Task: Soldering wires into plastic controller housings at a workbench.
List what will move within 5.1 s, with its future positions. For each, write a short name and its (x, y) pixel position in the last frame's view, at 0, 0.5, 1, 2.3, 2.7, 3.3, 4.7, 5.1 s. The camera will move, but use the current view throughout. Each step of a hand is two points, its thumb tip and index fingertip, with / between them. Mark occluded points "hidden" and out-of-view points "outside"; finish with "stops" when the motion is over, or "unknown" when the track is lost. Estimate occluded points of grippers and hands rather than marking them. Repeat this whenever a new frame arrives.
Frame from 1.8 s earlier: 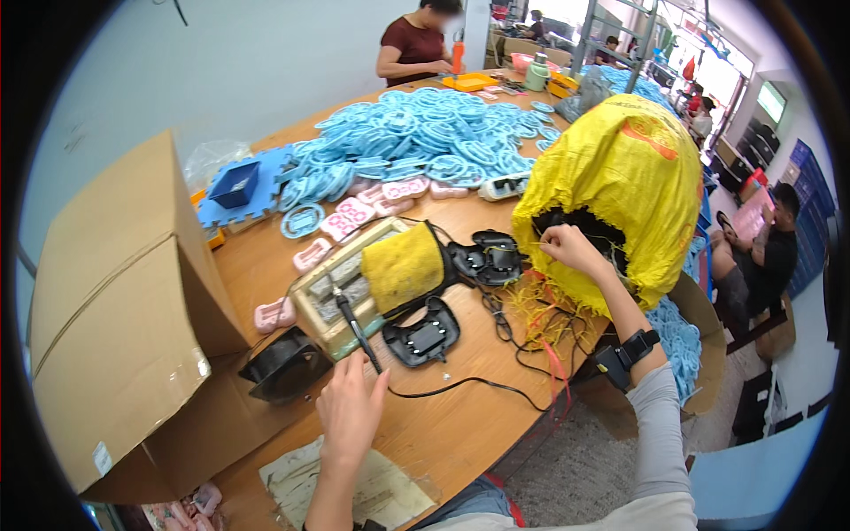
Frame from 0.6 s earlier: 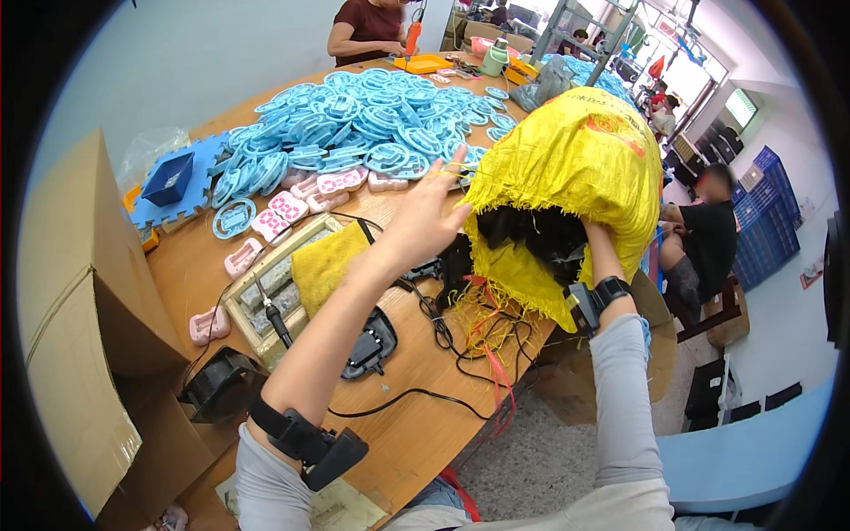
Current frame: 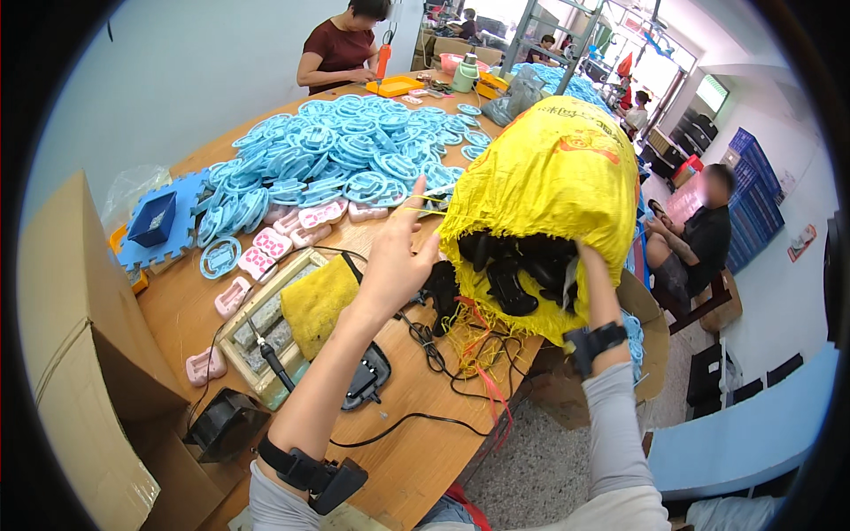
black controller housing: hidden hidden hidden hidden hidden (467, 290) (300, 517) (305, 515)
left hand: (437, 237)/(421, 176) (434, 247)/(410, 180) (426, 267)/(407, 207) (419, 272)/(392, 223) (451, 289)/(401, 248) (447, 334)/(439, 285) outside outside
right hand: (548, 212)/(554, 203) (548, 224)/(555, 208) (538, 215)/(542, 201) (511, 221)/(517, 213) (480, 253)/(479, 226) (478, 298)/(477, 245) outside/(310, 506) (373, 345)/(379, 324)

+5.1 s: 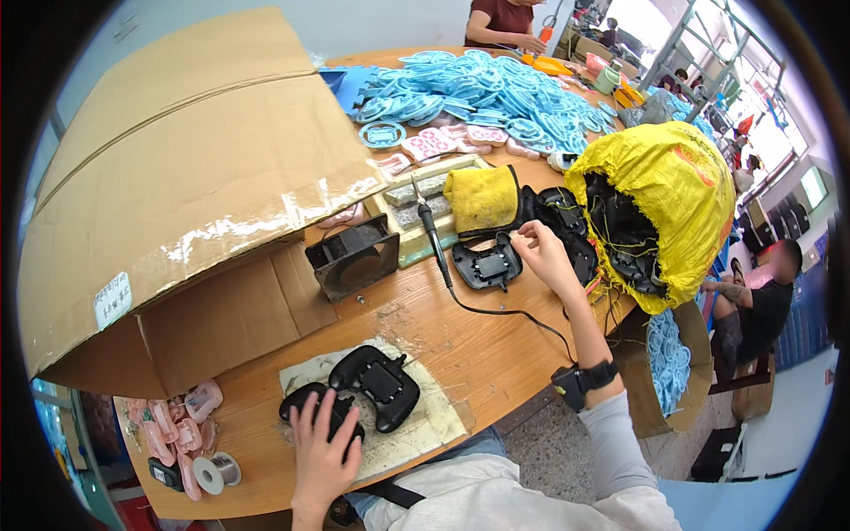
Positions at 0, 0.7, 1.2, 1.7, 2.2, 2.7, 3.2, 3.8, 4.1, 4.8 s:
black controller housing: (316, 412) (304, 414) (293, 413) (287, 416) (286, 415) (284, 415) (289, 414) (292, 424) stops
black controller housing: (377, 385) (364, 395) (355, 393) (345, 399) (343, 399) (340, 399) (348, 395) (311, 401) stops
black controller housing: (487, 264) (497, 281) (510, 260) (417, 362) (436, 389) (432, 395) (397, 383) (403, 379) (397, 372) (371, 385)
black controller housing: (580, 260) (580, 260) (580, 260) (580, 260) (580, 260) (580, 260) (580, 260) (578, 268) (583, 244) (429, 374)
left hand: (357, 443)/(356, 413) (373, 449)/(374, 429) (367, 445)/(359, 429) (359, 450)/(352, 436) unknown
right hand: (512, 245)/(522, 231) (517, 265)/(516, 254) (538, 264)/(541, 260) (450, 364)/(455, 360) (463, 365)/(454, 360) (443, 394)/(439, 359) (403, 360)/(401, 328) (577, 267)/(592, 240) (594, 238)/(603, 219) (420, 356)/(406, 327)

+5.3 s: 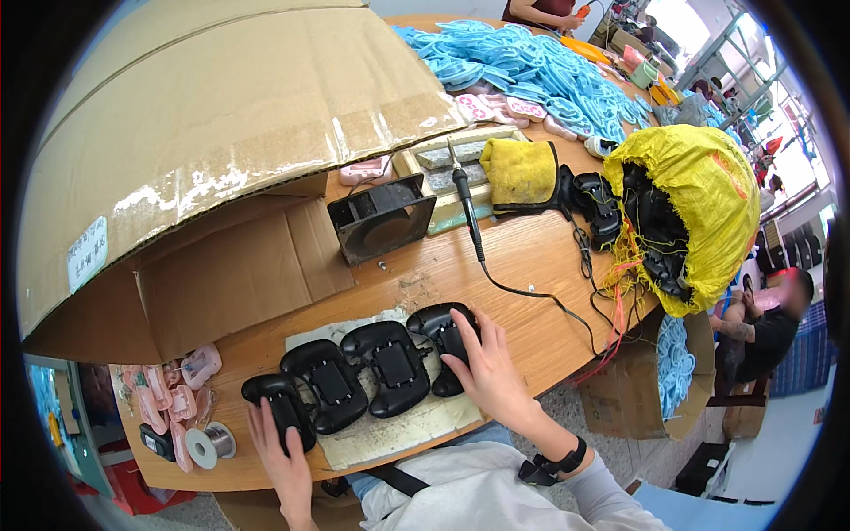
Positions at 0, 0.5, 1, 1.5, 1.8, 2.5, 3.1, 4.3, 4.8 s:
black controller housing: (280, 409) (300, 401) (287, 398) (295, 402) stops
black controller housing: (327, 384) (327, 384) (335, 376) (353, 382) stops
black controller housing: (444, 345) (466, 333) (473, 335) stops
soldering iron: (466, 202) (466, 202) (466, 202) (466, 202) (466, 202) (486, 202) (556, 285) (485, 417) (447, 354)
piece of solder wire: hidden hidden hidden (427, 446) (468, 366) hidden hidden hidden (282, 381)
left hand: (288, 429)/(260, 399) (326, 421)/(287, 388) (311, 414)/(282, 389) (385, 489)/(383, 485) (431, 386)/(435, 375) (506, 241)/(512, 249) (588, 349)/(594, 344) (402, 472)/(407, 463) (269, 402)/(274, 404)
right hand: (451, 358)/(461, 310) (464, 361)/(471, 316) (376, 435)/(362, 405) (481, 434)/(467, 421) (516, 352)/(498, 352) (515, 334)/(508, 318) (533, 251)/(551, 244) (512, 409)/(502, 380) (478, 328)/(470, 327)

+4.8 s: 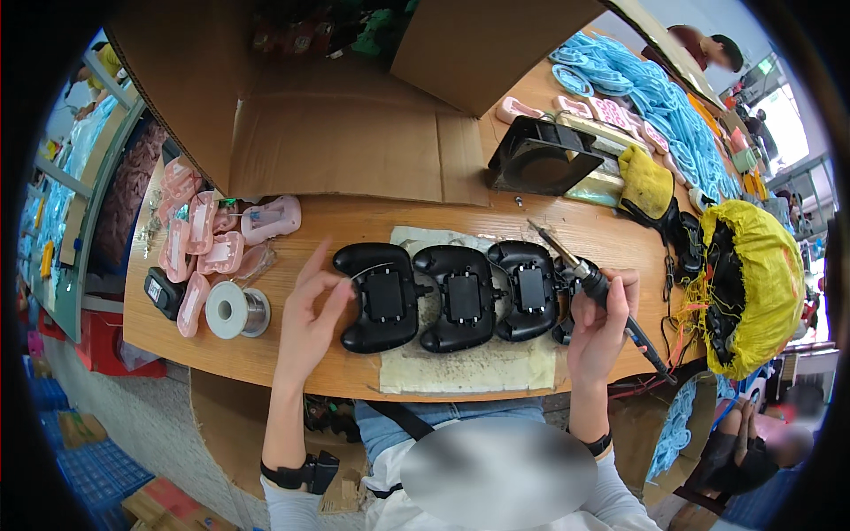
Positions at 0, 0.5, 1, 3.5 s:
black controller housing: (379, 296) (394, 314) (410, 325) (409, 328)
soldering iron: (598, 289) (617, 278) (624, 277) (456, 299)
piece of solder wire: (368, 271) (400, 291) (417, 302) (384, 312)
left hand: (340, 288)/(343, 293) (383, 303)/(377, 307) (396, 310)/(388, 315) (364, 323)/(355, 317)
right hand: (617, 282)/(606, 280) (634, 279)/(624, 279) (640, 278)/(634, 277) (477, 316)/(501, 321)

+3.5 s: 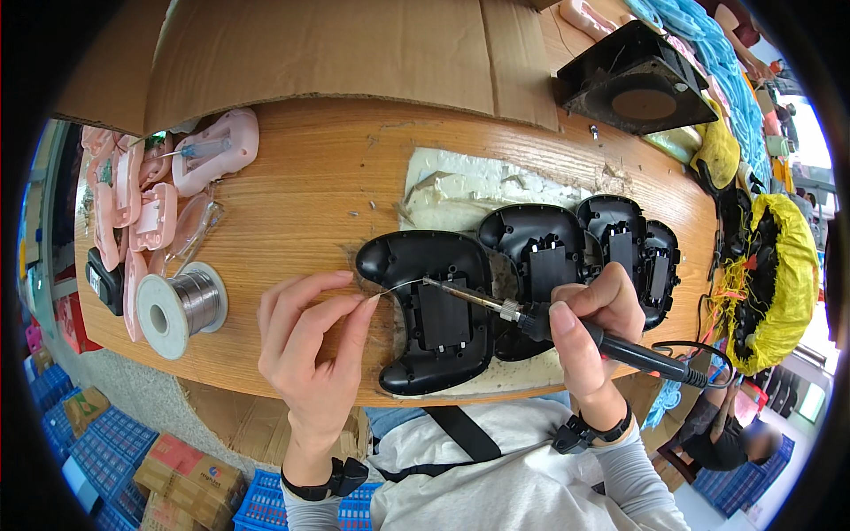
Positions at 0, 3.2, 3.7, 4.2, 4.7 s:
soldering iron: (551, 323) (548, 321) (548, 323) (547, 323) (589, 344)
piece of solder wire: (397, 287) (397, 287) (398, 287) (396, 286) (410, 329)
left hand: (366, 303)/(352, 300) (366, 302)/(352, 302) (366, 303)/(352, 302) (363, 303)/(349, 303) (368, 340)/(364, 346)
right hand: (546, 310)/(573, 315) (556, 299)/(576, 317) (554, 299)/(576, 317) (549, 305)/(574, 321) (589, 365)/(611, 339)

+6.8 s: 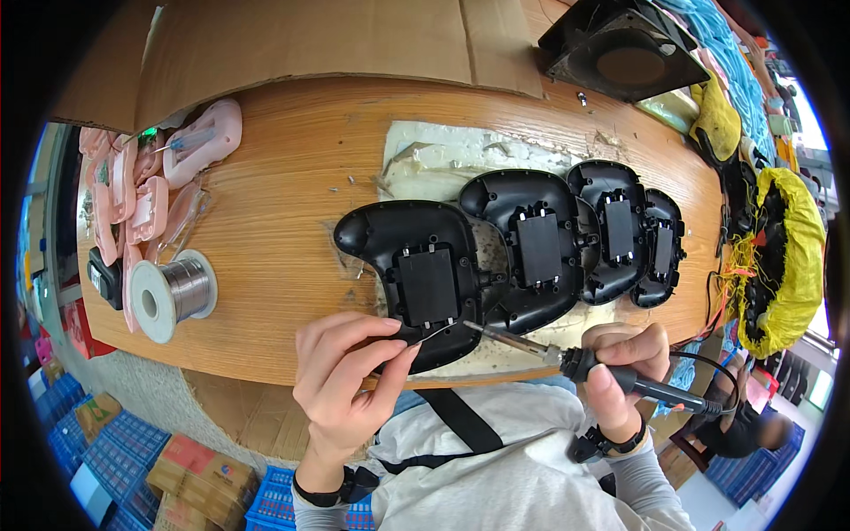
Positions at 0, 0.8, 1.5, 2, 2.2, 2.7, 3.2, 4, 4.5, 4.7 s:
soldering iron: (584, 366) (560, 377) (549, 389) (623, 360) (661, 307) (666, 259) (627, 270) (617, 262) (618, 266) (630, 276)
piece of solder wire: (433, 333) (429, 334) (426, 333) (411, 333) (411, 311) (468, 234) (493, 217) (493, 216) (492, 217) (476, 220)
left hand: (407, 345)/(396, 345) (397, 346)/(389, 349) (395, 345)/(389, 348) (386, 345)/(370, 344) (371, 329)/(360, 330) (422, 247)/(416, 241) (459, 223)/(448, 220) (456, 221)/(448, 218) (461, 225)/(449, 221) (440, 232)/(432, 229)
right hand: (584, 367)/(612, 349) (549, 387)/(578, 370) (535, 399)/(568, 391) (637, 370)/(661, 352) (683, 314)/(685, 305) (692, 262)/(696, 259) (634, 268)/(648, 265) (620, 253)/(635, 257) (616, 259)/(634, 259) (634, 279)/(651, 273)

